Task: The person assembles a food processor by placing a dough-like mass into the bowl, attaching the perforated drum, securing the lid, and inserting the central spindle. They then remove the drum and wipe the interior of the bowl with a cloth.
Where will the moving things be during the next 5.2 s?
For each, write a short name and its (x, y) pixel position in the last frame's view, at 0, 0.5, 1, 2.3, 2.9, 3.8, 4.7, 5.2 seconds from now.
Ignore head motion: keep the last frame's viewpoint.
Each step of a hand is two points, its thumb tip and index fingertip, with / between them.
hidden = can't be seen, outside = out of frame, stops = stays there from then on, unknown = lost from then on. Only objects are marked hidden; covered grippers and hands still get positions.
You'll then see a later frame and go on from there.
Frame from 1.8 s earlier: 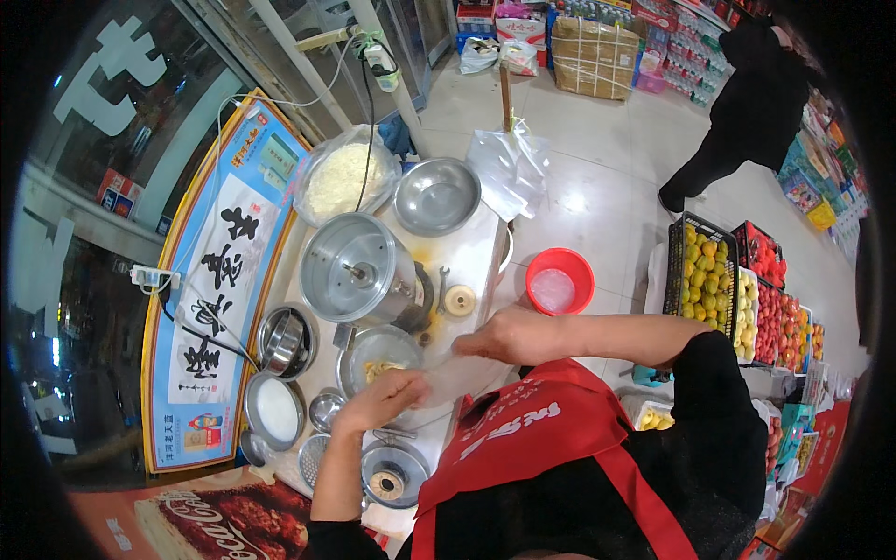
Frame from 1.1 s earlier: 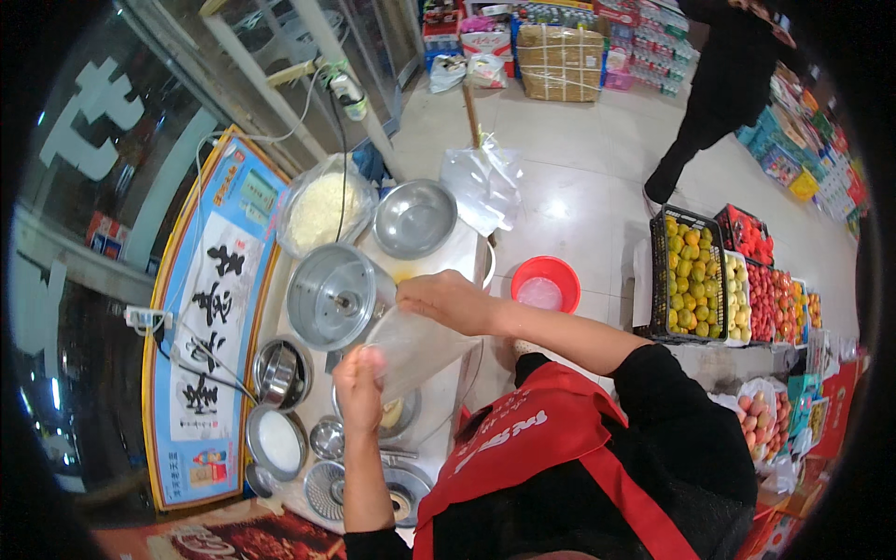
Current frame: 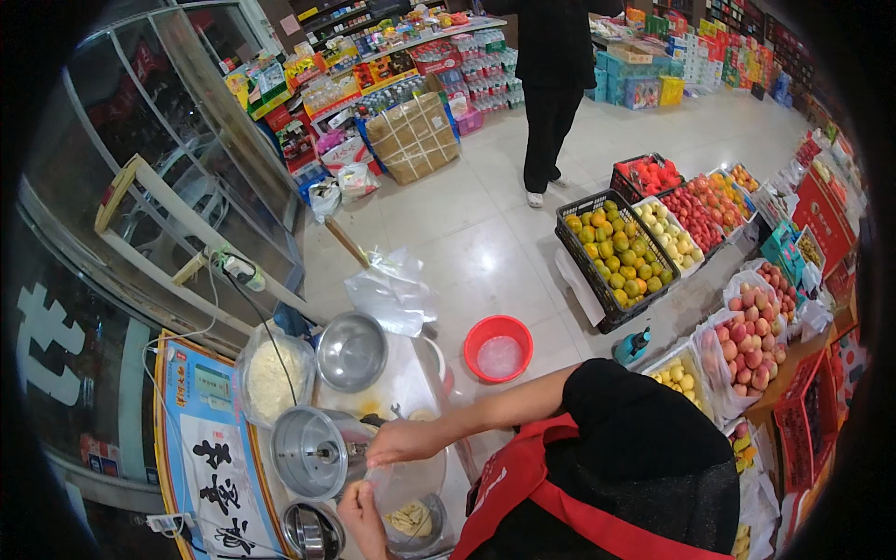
round translucent mesh filter: (407, 479) (418, 485) (434, 491) (395, 470) (428, 477) (422, 459) (397, 459) (412, 460)
left hand: (364, 484)/(373, 497) (367, 501)/(379, 520) (401, 486)/(411, 498) (359, 470)/(376, 480) (394, 469)/(405, 481) (373, 463)/(385, 476) (344, 475)/(359, 485) (371, 457)/(382, 467)
right hand: (373, 465)/(386, 459) (396, 462)/(410, 453) (410, 483)/(418, 476) (376, 427)/(374, 422) (403, 459)/(404, 454) (388, 436)/(397, 428) (375, 423)/(383, 422) (385, 423)/(396, 423)

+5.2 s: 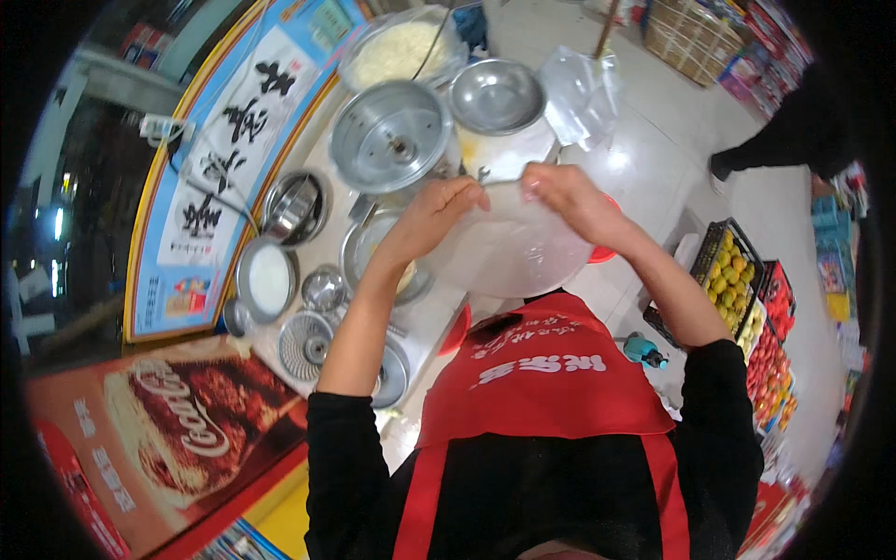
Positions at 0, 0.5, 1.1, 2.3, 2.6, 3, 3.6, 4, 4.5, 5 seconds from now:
round translucent mesh filter: (507, 241) (521, 275) (484, 206) (504, 247) (502, 251) (492, 258) (498, 260) (498, 219) (499, 234) (499, 260)
left hand: (472, 196)/(465, 215) (500, 233)/(489, 242) (436, 185)/(440, 200) (470, 204)/(471, 203) (477, 207)/(479, 208) (467, 206)/(473, 202) (452, 220)/(457, 194) (409, 195)/(425, 186) (469, 237)/(473, 229) (473, 249)/(477, 251)
right hand: (532, 184)/(534, 194) (509, 224)/(519, 227) (530, 206)/(544, 188) (560, 215)/(541, 198) (555, 217)/(538, 203) (533, 218)/(523, 229) (534, 211)/(523, 215) (553, 174)/(534, 190) (553, 199)/(541, 197) (550, 253)/(540, 249)

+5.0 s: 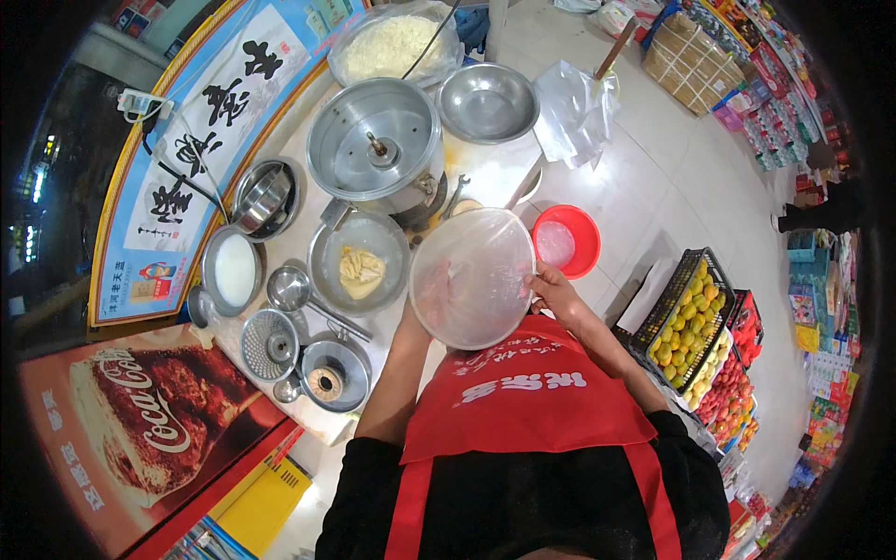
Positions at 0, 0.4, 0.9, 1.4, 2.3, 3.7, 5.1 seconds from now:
round translucent mesh filter: (473, 279) (497, 269) (525, 232) (618, 301) (607, 259) (607, 277) (599, 258)
yellow cloth: (361, 270) (361, 270) (361, 270) (356, 261) (266, 130) (357, 144) (353, 109)
left hand: (447, 265)/(451, 266) (466, 257)/(476, 267) (406, 313)/(404, 312) (382, 280)/(367, 257) (250, 164)/(227, 156) (351, 154)/(350, 156) (341, 121)/(350, 111)
right hand: (526, 276)/(516, 270) (546, 253)/(538, 258) (563, 228)/(556, 227) (638, 308)/(638, 308) (627, 267)/(624, 268) (628, 294)/(624, 294) (621, 271)/(616, 269)

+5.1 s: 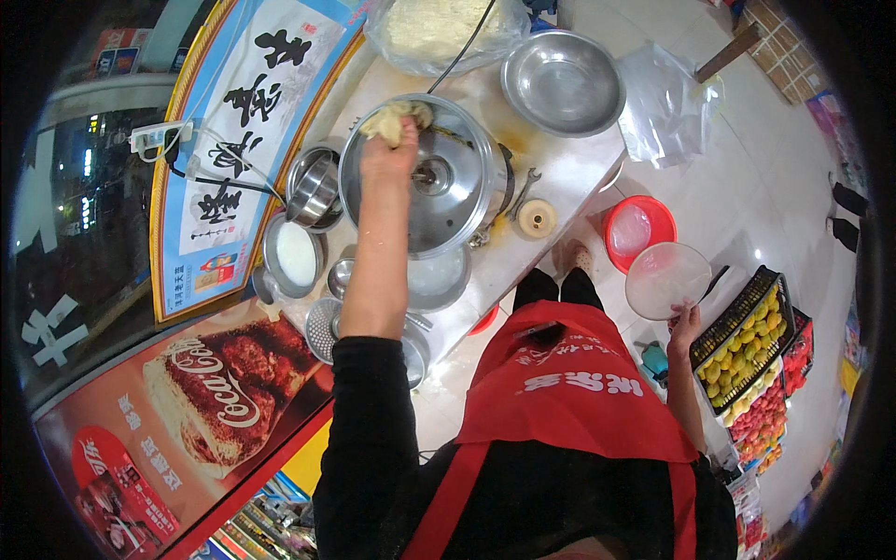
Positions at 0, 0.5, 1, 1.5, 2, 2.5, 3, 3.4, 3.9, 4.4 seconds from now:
round translucent mesh filter: (668, 281) (666, 293) (662, 295) (662, 298) (662, 289) (662, 283) (670, 295) (659, 299) (653, 291) (648, 290)
yellow cloth: (392, 122) (439, 230) (366, 181) (452, 175) (330, 186) (255, 310) (401, 265) (411, 266) hidden hidden
steel food processor body: (424, 175) (424, 175) (424, 175) (424, 175) (424, 175) (424, 175) (424, 175) (424, 175) (413, 189) (395, 223)
left hand: (382, 127)/(391, 112) (428, 230)/(448, 211) (389, 194)/(386, 180) (465, 172)/(463, 164) (302, 209)/(315, 186) (253, 326)/(256, 305) (376, 268)/(389, 264) (371, 215)/(377, 211) (377, 249)/(379, 230) (357, 282)/(359, 270)
right hand: (687, 302)/(682, 297) (683, 307)/(679, 304) (680, 316)/(676, 312) (679, 316)/(674, 313) (680, 306)/(676, 302) (680, 298)/(677, 295) (688, 311)/(684, 308) (676, 313)/(672, 310) (671, 305)/(667, 303) (668, 303)/(663, 300)

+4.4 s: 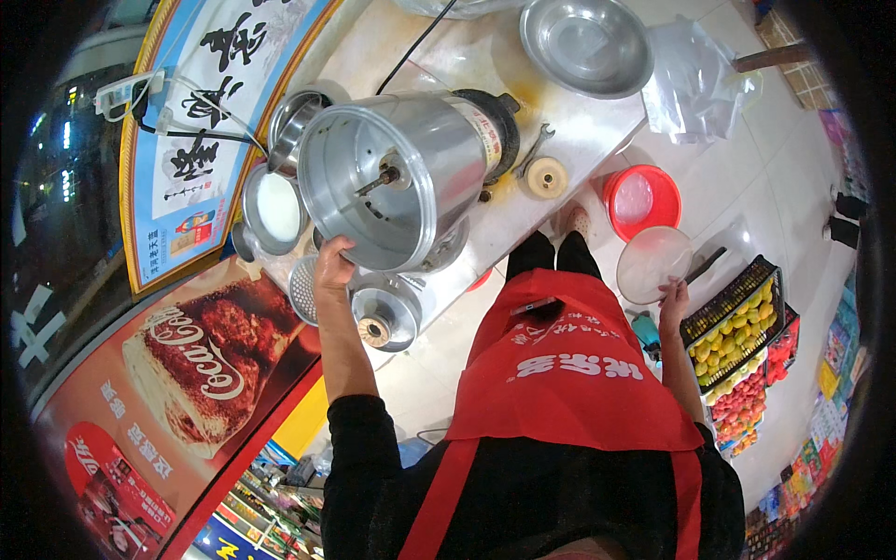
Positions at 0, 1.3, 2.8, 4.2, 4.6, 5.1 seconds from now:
round translucent mesh filter: (654, 265) (651, 260) (657, 277) (637, 268) stops
steel food processor body: (396, 175) (387, 187) (422, 129) (425, 138) (431, 143) (435, 136)
left hand: (348, 240)/(351, 227) (344, 244)/(350, 232) (395, 232)/(388, 216) (388, 235)/(384, 221) (386, 241)/(384, 224) (358, 226)/(368, 211)
right hand: (673, 281)/(668, 277) (671, 276)/(666, 272) (673, 293)/(668, 290) (656, 283)/(651, 280) stops

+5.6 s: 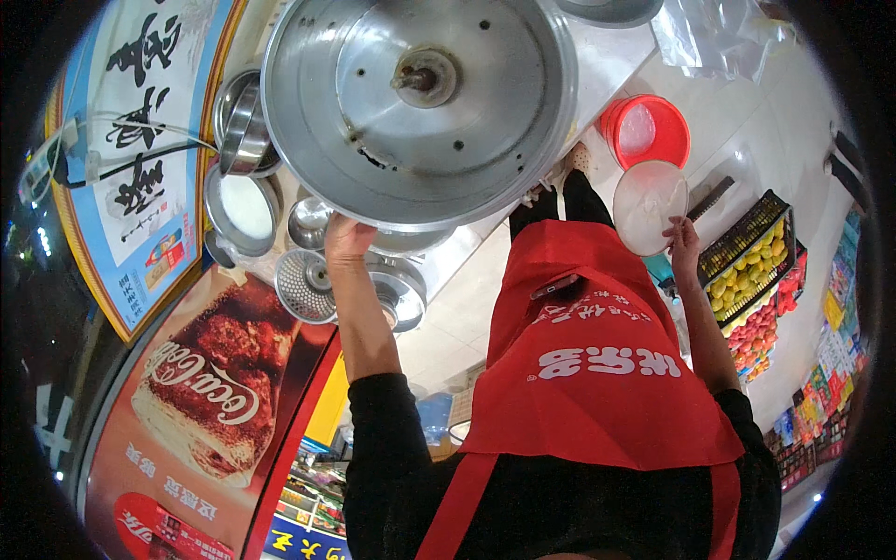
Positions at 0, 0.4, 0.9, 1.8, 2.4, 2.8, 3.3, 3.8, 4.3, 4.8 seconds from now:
round translucent mesh filter: (650, 207) (652, 202) (646, 207) (654, 217) (649, 205) (670, 212) (656, 195) (654, 198) (666, 206) (683, 221)
perforated metal drum: (307, 286) (307, 286) (307, 286) (307, 286) (307, 286) (307, 286) (314, 282) (272, 290) (255, 189) (392, 108)
left hand: (358, 207)/(355, 178) (381, 224)/(369, 191) (358, 172)/(350, 161) (421, 210)/(408, 200) (411, 212)/(365, 211) (396, 217)/(370, 217) (341, 280)/(346, 274) (306, 296)/(308, 289) (297, 251)/(292, 233) (332, 168)/(336, 145)
right hand: (676, 223)/(669, 221) (680, 217)/(672, 215) (674, 220)/(667, 219) (679, 232)/(672, 230) (677, 226)/(671, 221) (692, 224)/(686, 221) (689, 208)/(682, 206) (683, 214)/(678, 211) (688, 223)/(683, 221) (700, 238)/(696, 234)

